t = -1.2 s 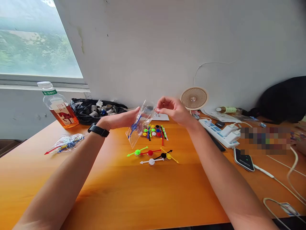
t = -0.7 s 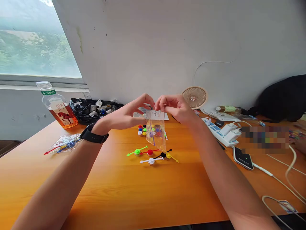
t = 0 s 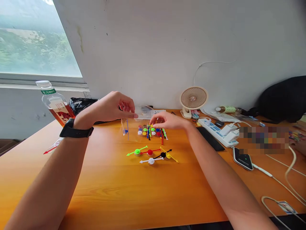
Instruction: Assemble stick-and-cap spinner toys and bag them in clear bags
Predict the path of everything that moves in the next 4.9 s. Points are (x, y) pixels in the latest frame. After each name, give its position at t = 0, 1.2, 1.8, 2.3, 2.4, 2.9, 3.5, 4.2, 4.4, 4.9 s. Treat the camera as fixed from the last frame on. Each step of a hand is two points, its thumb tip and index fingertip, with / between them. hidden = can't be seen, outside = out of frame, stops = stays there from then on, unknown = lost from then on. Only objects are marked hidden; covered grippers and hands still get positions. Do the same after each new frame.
clear plastic bag: (125, 126) (141, 129) (141, 130) (140, 124) (139, 125) (139, 125) (139, 125) (143, 129) stops
blue spinner toy: (126, 132) (137, 135) (138, 135) (134, 129) (134, 129) (134, 129) (133, 130) (137, 135) stops
green spinner toy: (137, 151) (147, 117) (143, 135) (140, 132) (139, 133) (139, 133) (139, 134) (143, 137) (144, 136) (142, 138)
red spinner toy: (150, 152) (150, 152) (150, 152) (150, 152) (150, 152) (150, 153) (148, 150) (149, 115) (148, 118) (152, 125)
left hand: (138, 116)/(133, 116) (145, 122)/(140, 122) (145, 123)/(140, 122) (141, 117)/(133, 116) (141, 117)/(133, 115) (140, 118)/(133, 116) (139, 118)/(134, 117) (146, 123)/(141, 122) (146, 122)/(142, 122) (147, 124)/(143, 123)
right hand: (152, 127)/(150, 126) (152, 111)/(152, 115) (151, 110)/(148, 115) (155, 143)/(156, 142) (156, 152)/(156, 149) (154, 156)/(157, 152) (153, 153)/(154, 151) (155, 113)/(151, 117) (154, 116)/(151, 120) (155, 122)/(158, 127)

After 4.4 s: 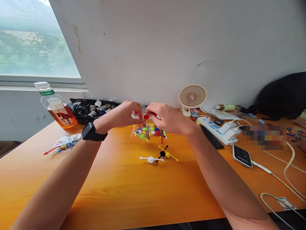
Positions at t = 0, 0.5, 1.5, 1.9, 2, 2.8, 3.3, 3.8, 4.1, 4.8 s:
clear plastic bag: (142, 129) (140, 131) (140, 130) (140, 130) (140, 130) (142, 134) (143, 134) (144, 134) (144, 134) (140, 135)
blue spinner toy: (136, 134) (134, 134) (134, 134) (133, 135) (133, 135) (137, 138) (138, 140) (139, 141) (139, 139) (136, 140)
green spinner toy: (142, 135) (140, 137) (140, 137) (140, 138) (140, 138) (143, 143) (145, 145) (146, 145) (145, 144) (142, 144)
red spinner toy: (146, 117) (150, 124) (148, 125) (144, 135) (144, 135) (145, 140) (146, 141) (147, 142) (147, 141) (144, 140)
yellow spinner toy: (167, 154) (167, 154) (167, 154) (167, 154) (167, 154) (170, 158) (162, 145) (149, 116) (148, 127) (148, 137)
left hand: (145, 122)/(140, 122) (145, 123)/(142, 123) (145, 121)/(140, 121) (145, 122)/(140, 121) (145, 122)/(140, 121) (142, 126)/(137, 124) (142, 127)/(140, 127) (144, 129)/(140, 128) (143, 129)/(141, 124) (141, 128)/(135, 126)
right hand: (153, 115)/(149, 119) (154, 121)/(156, 126) (154, 119)/(148, 122) (152, 120)/(149, 123) (152, 121)/(149, 124) (160, 157)/(158, 150) (161, 136)/(156, 134) (153, 109)/(153, 110) (153, 120)/(148, 122) (151, 121)/(151, 122)

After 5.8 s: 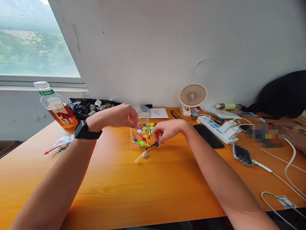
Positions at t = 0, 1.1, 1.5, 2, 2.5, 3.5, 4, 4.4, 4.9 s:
black spinner toy: (156, 144) (146, 115) (146, 120) (146, 126) (145, 139) stops
white spinner toy: (144, 155) (144, 155) (144, 155) (144, 155) (144, 155) (149, 120) (145, 116) (145, 116) (147, 127)
left hand: (138, 128)/(135, 127) (143, 128)/(141, 127) (143, 129)/(140, 128) (142, 130)/(140, 129) (142, 129)/(138, 127) (138, 126)/(137, 125) (139, 129)/(138, 124) (135, 131)/(138, 124) (138, 129)/(136, 125)
right hand: (159, 148)/(160, 143) (144, 114)/(145, 112) (149, 115)/(147, 115) (145, 119)/(146, 122) (144, 120)/(146, 123) (148, 126)/(149, 125) (150, 111)/(145, 115) (147, 112)/(142, 115) (149, 120)/(144, 123)

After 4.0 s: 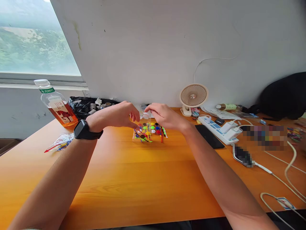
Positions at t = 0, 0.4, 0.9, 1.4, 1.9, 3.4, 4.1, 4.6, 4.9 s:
clear plastic bag: (142, 131) (143, 131) (142, 132) (143, 132) (143, 133) (143, 143) (145, 160) (144, 167) (145, 167)
blue spinner toy: (137, 135) (138, 136) (138, 137) (139, 138) (139, 138) (136, 153) (136, 164) (136, 171) (138, 172)
green spinner toy: (143, 140) (143, 140) (143, 141) (145, 141) (145, 141) (143, 157) (144, 175) (143, 182) (145, 183)
yellow spinner toy: (148, 133) (148, 134) (148, 135) (149, 135) hidden (152, 148) (153, 164) (152, 170) (154, 171)
black spinner toy: (142, 136) (143, 137) (143, 138) (145, 138) hidden (143, 154) (144, 168) (142, 175) (144, 176)
white spinner toy: (146, 116) (146, 115) (148, 126) (143, 120) (146, 128) (148, 148) (149, 160) (148, 166) (149, 167)
left hand: (140, 128)/(139, 123) (136, 130)/(139, 124) (139, 128)/(137, 125) (140, 127)/(137, 126) (140, 128)/(136, 126) (134, 141)/(143, 118) (151, 153)/(151, 159) (150, 152)/(148, 153) (151, 153)/(150, 154)
right hand: (151, 111)/(146, 115) (148, 111)/(143, 114) (150, 119)/(145, 122) (148, 114)/(142, 118) (147, 121)/(144, 126) (153, 136)/(154, 137) (152, 150)/(152, 150) (150, 154)/(153, 157) (152, 150)/(153, 156)

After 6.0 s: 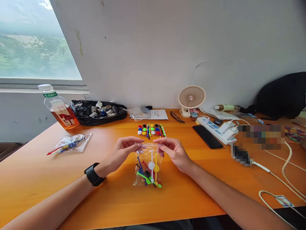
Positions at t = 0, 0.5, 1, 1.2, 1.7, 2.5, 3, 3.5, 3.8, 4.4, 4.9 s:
clear plastic bag: (147, 165) (147, 166) (148, 164) (147, 162) (147, 165) (147, 162) (145, 167) (141, 168) (144, 162) (107, 124) (103, 131)
blue spinner toy: (141, 171) (140, 171) (141, 168) (140, 166) (141, 169) (141, 164) (139, 170) (135, 169) (138, 164) hidden hidden
green spinner toy: (148, 180) (147, 180) (149, 177) (147, 175) (148, 178) (148, 172) (146, 179) (141, 180) (144, 174) hidden hidden
yellow spinner toy: (156, 168) (155, 168) (156, 165) (155, 164) (155, 166) (155, 160) (154, 168) (150, 169) (153, 164) hidden hidden
black spinner toy: (147, 174) (146, 173) (148, 171) (146, 169) (147, 171) (147, 166) (145, 172) (141, 173) (143, 168) hidden hidden
white spinner toy: (152, 165) (151, 165) (151, 162) (151, 161) (151, 162) (151, 158) (150, 165) (146, 165) (148, 161) hidden hidden
left hand: (142, 144)/(143, 142) (143, 146)/(143, 141) (141, 144)/(142, 143) (139, 142)/(141, 143) (143, 147)/(143, 143) (141, 145)/(140, 147) (145, 150)/(144, 146) (148, 151)/(146, 156) (143, 146)/(142, 151) (106, 127)/(106, 126) (104, 141)/(110, 133)
right hand: (158, 145)/(154, 143) (158, 144)/(155, 143) (158, 144)/(155, 144) (159, 144)/(156, 145) (156, 145)/(155, 140) (158, 145)/(155, 145) (151, 151)/(150, 153) (151, 152)/(153, 154) (155, 149)/(156, 151) (152, 158)/(151, 159) (151, 160)/(149, 162)

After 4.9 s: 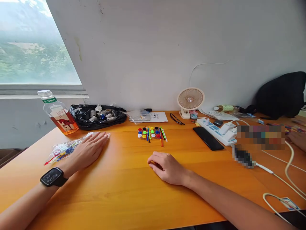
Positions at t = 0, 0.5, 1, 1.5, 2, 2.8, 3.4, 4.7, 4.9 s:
clear plastic bag: (103, 135) (96, 140) stops
blue arrow stick: (148, 135) (149, 132) (147, 130) (145, 136) (142, 140) (142, 145) (148, 144) stops
blue round cap: (140, 132) (141, 129) (138, 126) (137, 123) (135, 125) (134, 128) (136, 136) (145, 147) (145, 146)
white round cap: (140, 135) (140, 135) (140, 135) (140, 135) (140, 135) (138, 130) stops
left hand: (104, 145)/(110, 137) (139, 142)/(144, 133) (138, 141)/(143, 135) (137, 139)/(141, 130) (136, 136)/(139, 134) (137, 139)/(145, 131) (138, 141)/(141, 141) (148, 153)/(149, 149) (148, 153)/(148, 148)
right hand: (152, 165)/(151, 167) (144, 157)/(144, 148) (145, 158)/(144, 144) (143, 163)/(141, 154) (147, 157)/(141, 149) (150, 156)/(143, 156) (154, 151)/(149, 152) (152, 147)/(150, 144) (153, 146)/(152, 147)

